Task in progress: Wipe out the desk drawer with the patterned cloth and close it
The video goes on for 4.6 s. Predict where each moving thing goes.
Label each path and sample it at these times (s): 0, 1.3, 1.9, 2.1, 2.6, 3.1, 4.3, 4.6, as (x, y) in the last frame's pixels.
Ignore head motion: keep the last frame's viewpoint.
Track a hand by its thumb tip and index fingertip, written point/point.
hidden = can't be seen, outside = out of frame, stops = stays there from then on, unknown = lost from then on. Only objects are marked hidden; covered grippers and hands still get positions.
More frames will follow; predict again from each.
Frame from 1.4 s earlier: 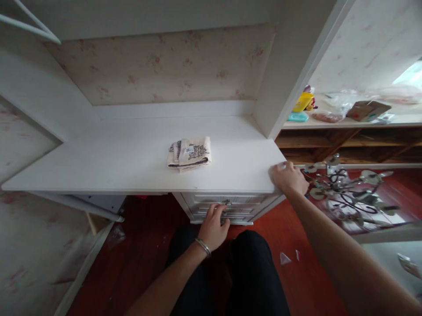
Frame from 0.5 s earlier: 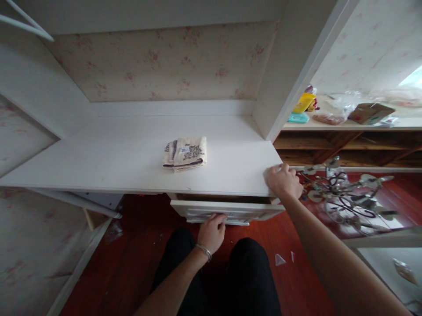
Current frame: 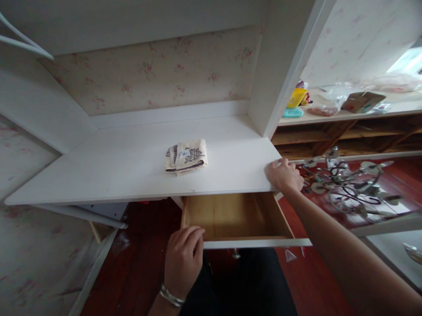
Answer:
folded cream patterned cloth: (186, 157) (186, 157) (187, 158) (192, 172) (207, 222) (209, 221) (247, 262) (210, 263)
wooden drawer with white front: (237, 218) (235, 257) stops
left hand: (199, 241)/(207, 233) outside/(198, 309) outside/(197, 304) outside/(198, 306) outside/(199, 309) stops
right hand: (274, 163)/(280, 163) (258, 159)/(260, 153) (182, 174)/(183, 164) (195, 188)/(189, 180) (210, 245)/(201, 229) (199, 230)/(195, 215) (248, 290)/(233, 250) (203, 289)/(200, 248)

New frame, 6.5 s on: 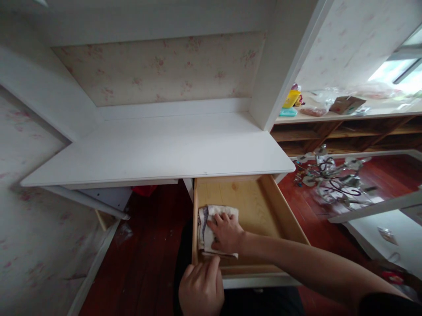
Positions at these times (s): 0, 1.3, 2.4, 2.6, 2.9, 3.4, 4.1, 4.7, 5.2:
folded cream patterned cloth: (218, 230) (258, 220) (215, 198) (220, 198) (251, 197) (262, 234) (218, 221) (236, 196) (256, 217)
right hand: (212, 250)/(209, 224) (263, 233)/(250, 214) (209, 210)/(209, 192) (219, 211)/(216, 192) (252, 212)/(245, 192) (276, 250)/(255, 232) (213, 239)/(208, 216) (239, 208)/(232, 191) (266, 231)/(255, 212)

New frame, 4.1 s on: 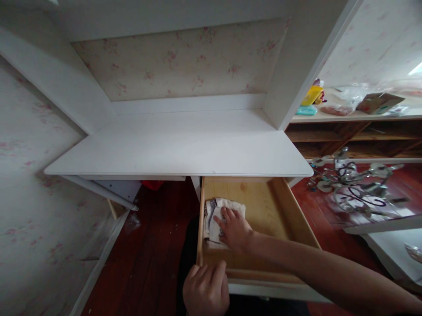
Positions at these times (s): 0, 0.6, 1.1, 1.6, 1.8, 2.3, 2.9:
folded cream patterned cloth: (224, 222) (244, 197) (265, 221) (257, 235) (232, 237) (222, 197) hidden
right hand: (218, 240)/(214, 216) (246, 210)/(240, 192) (275, 237)/(264, 215) (258, 253)/(253, 227) (230, 255)/(231, 230) (215, 206)/(213, 191) unknown

